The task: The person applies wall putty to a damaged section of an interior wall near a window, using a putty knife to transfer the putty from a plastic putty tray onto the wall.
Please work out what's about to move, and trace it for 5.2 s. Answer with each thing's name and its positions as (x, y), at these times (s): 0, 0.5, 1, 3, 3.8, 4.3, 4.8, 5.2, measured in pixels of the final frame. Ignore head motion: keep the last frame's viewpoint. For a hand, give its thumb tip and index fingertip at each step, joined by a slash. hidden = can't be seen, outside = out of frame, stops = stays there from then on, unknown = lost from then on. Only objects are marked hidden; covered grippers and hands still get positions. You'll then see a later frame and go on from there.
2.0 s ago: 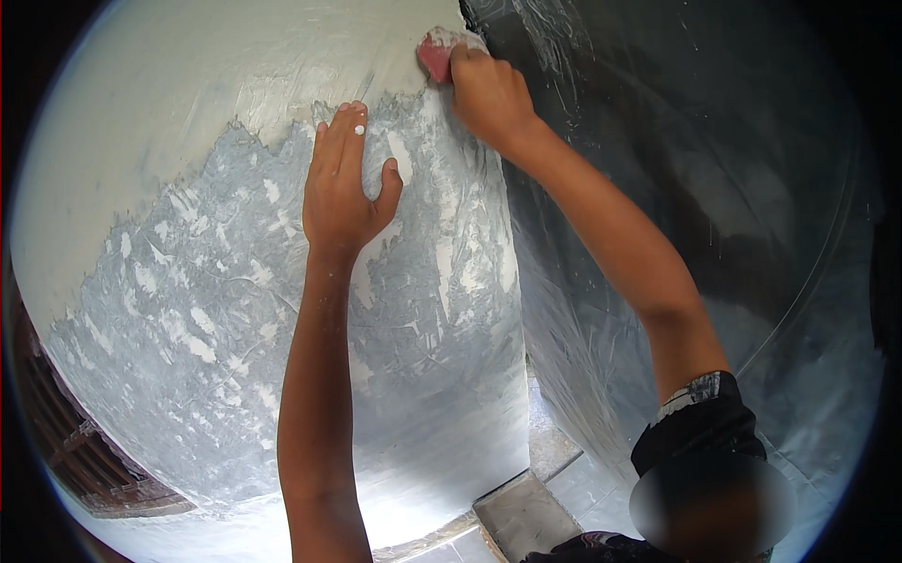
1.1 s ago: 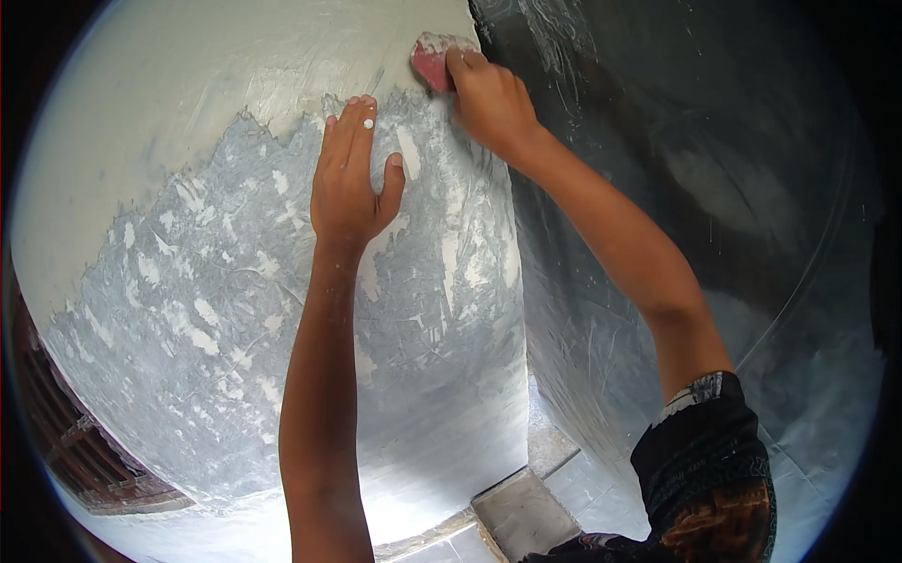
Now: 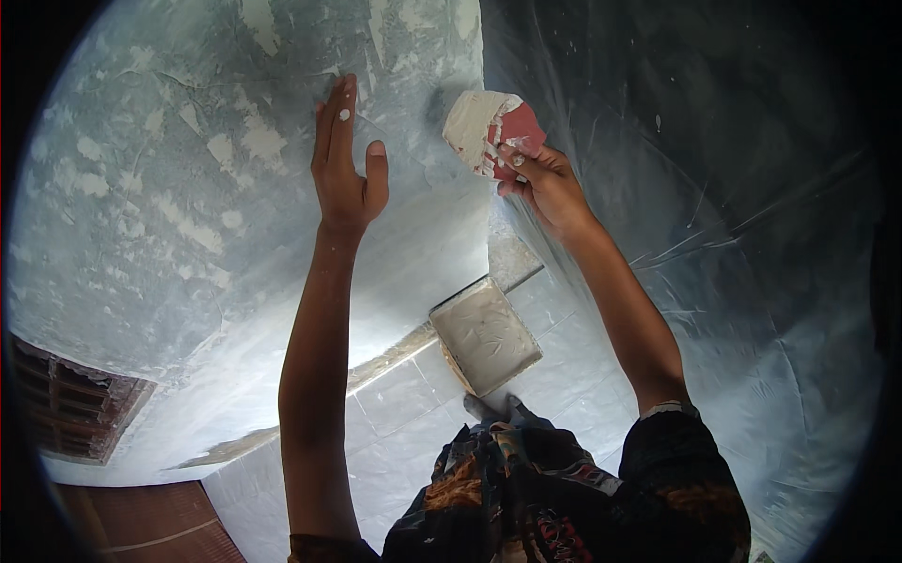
red plastic putty knife: (493, 134) (489, 295) (478, 357) (476, 350) (486, 329) (498, 180) outside hidden
left hand: (377, 137)/(355, 80) (439, 312)/(427, 288) (444, 365)/(437, 348) (451, 367)/(443, 354) (439, 336)/(427, 313) (406, 203)/(387, 140) unknown
right hand: (504, 149)/(491, 150) (495, 295)/(489, 291) (483, 357)/(485, 358) (480, 351)/(480, 347) (494, 330)/(489, 326) (507, 199)/(504, 176) outside unknown

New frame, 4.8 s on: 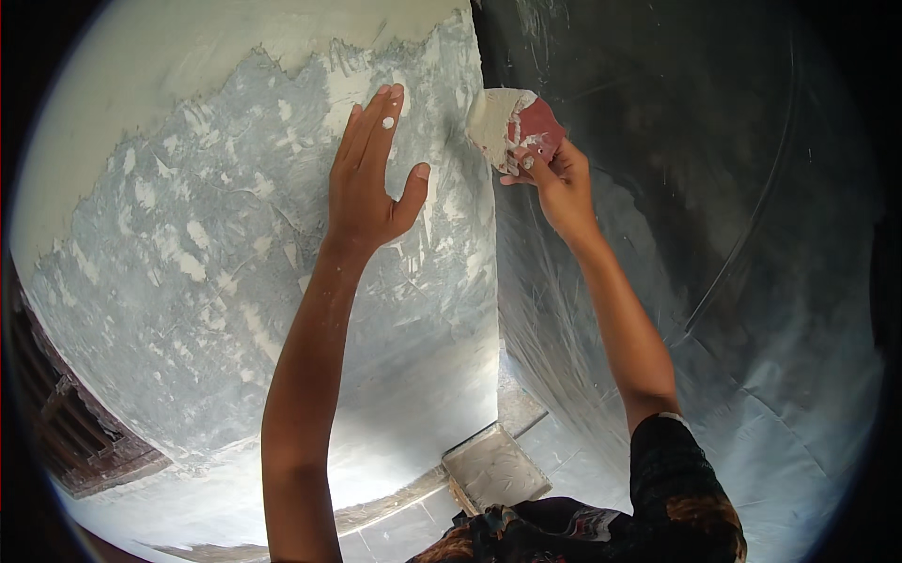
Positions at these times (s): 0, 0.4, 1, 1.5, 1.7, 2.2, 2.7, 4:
red plastic putty knife: (514, 129) (468, 20) (461, 24) (463, 13) (433, 86) (399, 105) (380, 89) (442, 10)
left hand: (414, 162)/(400, 94) (377, 94)/(373, 39) (379, 103)/(378, 47) (386, 102)/(381, 50) (377, 106)/(370, 53) (348, 99)/(343, 47) (344, 99)/(336, 48) (306, 95)/(301, 43)
right hand: (516, 150)/(510, 134) (482, 48)/(477, 24) (472, 55)/(468, 26) (477, 41)/(473, 12) (451, 112)/(444, 89) (420, 132)/(417, 110) (397, 123)/(397, 108) (448, 37)/(452, 26)

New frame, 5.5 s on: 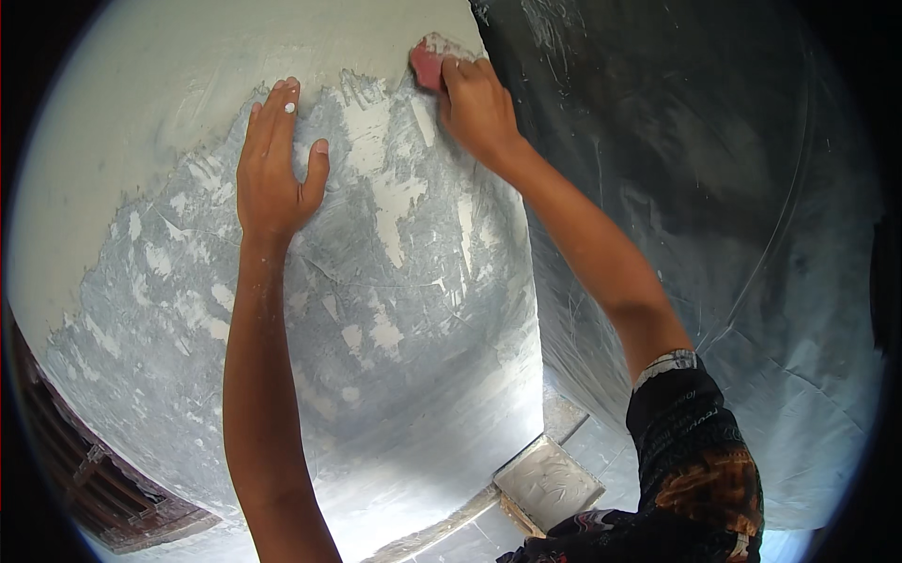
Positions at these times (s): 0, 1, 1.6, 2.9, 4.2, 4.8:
red plastic putty knife: (435, 62) (359, 152) (403, 134) (433, 73) outside (444, 17)
right hand: (448, 91)/(446, 74) (393, 179)/(377, 160) (436, 157)/(425, 122) (452, 102)/(447, 82) (458, 25)/(458, 15) (461, 46)/(459, 35)

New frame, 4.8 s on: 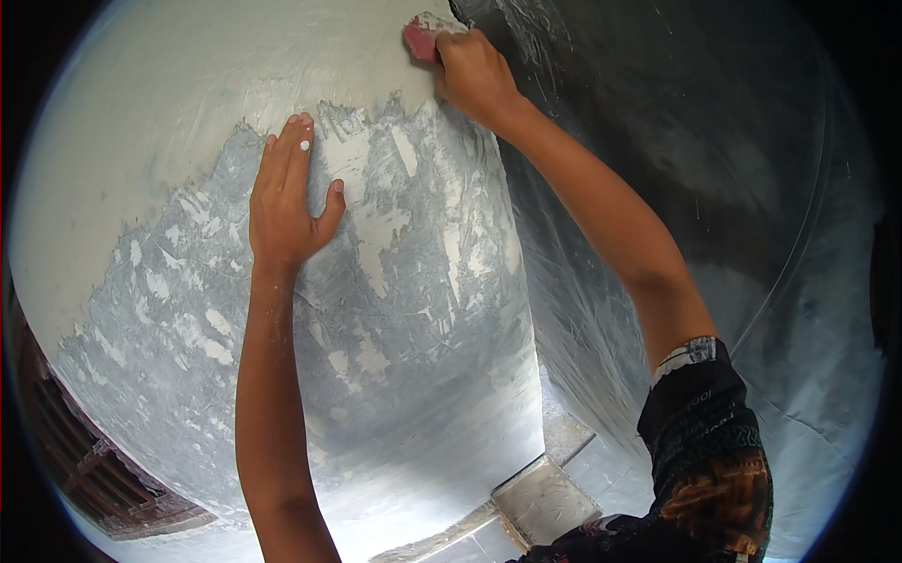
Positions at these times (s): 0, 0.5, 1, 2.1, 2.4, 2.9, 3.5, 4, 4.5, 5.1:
red plastic putty knife: (428, 35) (403, 71) (419, 106) (411, 130) (416, 146) (380, 182) (517, 351) (551, 461) (553, 518) (528, 510)
right hand: (448, 66)/(445, 54) (428, 99)/(421, 81) (448, 138)/(437, 120) (446, 153)/(436, 127) (440, 177)/(428, 157) (411, 217)/(401, 200) (526, 365)/(514, 363) (558, 465)/(553, 461) (555, 519)/(557, 521) (531, 514)/(533, 512)

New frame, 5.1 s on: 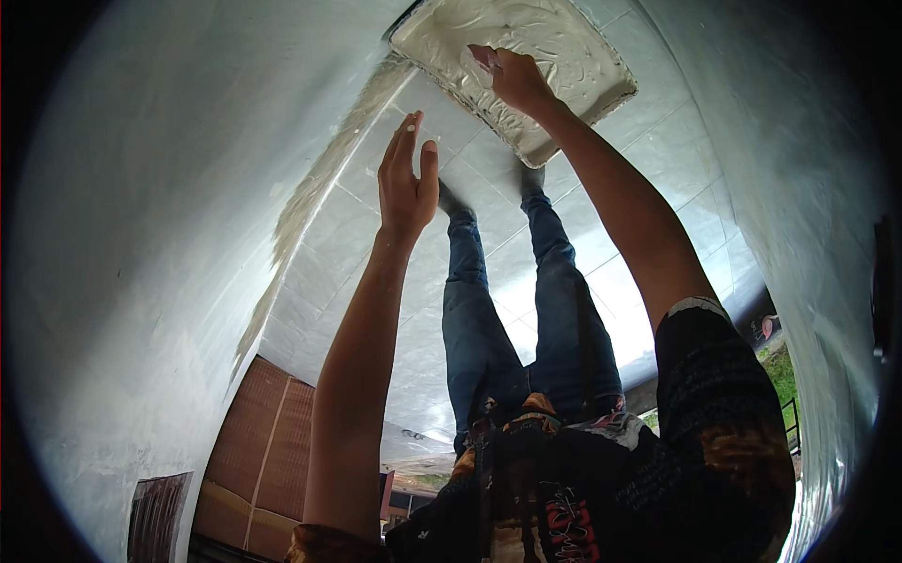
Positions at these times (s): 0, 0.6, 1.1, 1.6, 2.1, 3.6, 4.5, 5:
red plastic putty knife: (482, 59) (475, 65) (488, 76) (209, 162) hidden hidden hidden hidden
left hand: (430, 142)/(419, 114) (438, 160)/(427, 131) (395, 190)/(369, 145) unknown
right hand: (491, 67)/(492, 62) (481, 75)/(480, 63) (508, 74)/(490, 68) (415, 191)/(228, 65) unknown

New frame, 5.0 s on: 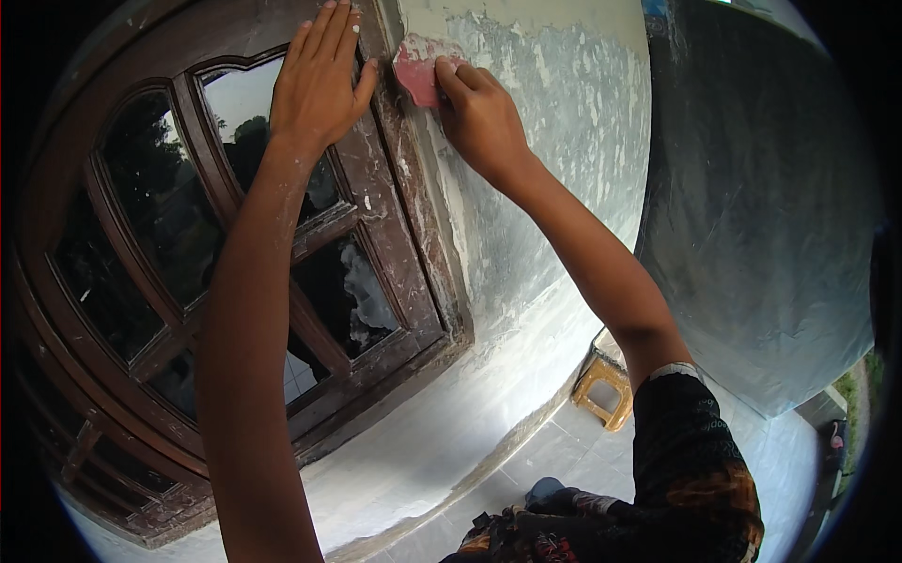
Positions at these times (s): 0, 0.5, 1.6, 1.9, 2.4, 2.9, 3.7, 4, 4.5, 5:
red plastic putty knife: (423, 69) (409, 74) (410, 114) (420, 88) (408, 113) (406, 137) (414, 36) (416, 23) (426, 12) (429, 17)
right hand: (447, 100)/(438, 68) (438, 100)/(425, 68) (439, 141)/(423, 102) (447, 117)/(432, 81) (437, 140)/(420, 106) (434, 171)/(417, 130) (443, 65)/(435, 36) (446, 60)/(437, 31) (458, 43)/(449, 21) (459, 51)/(455, 31)

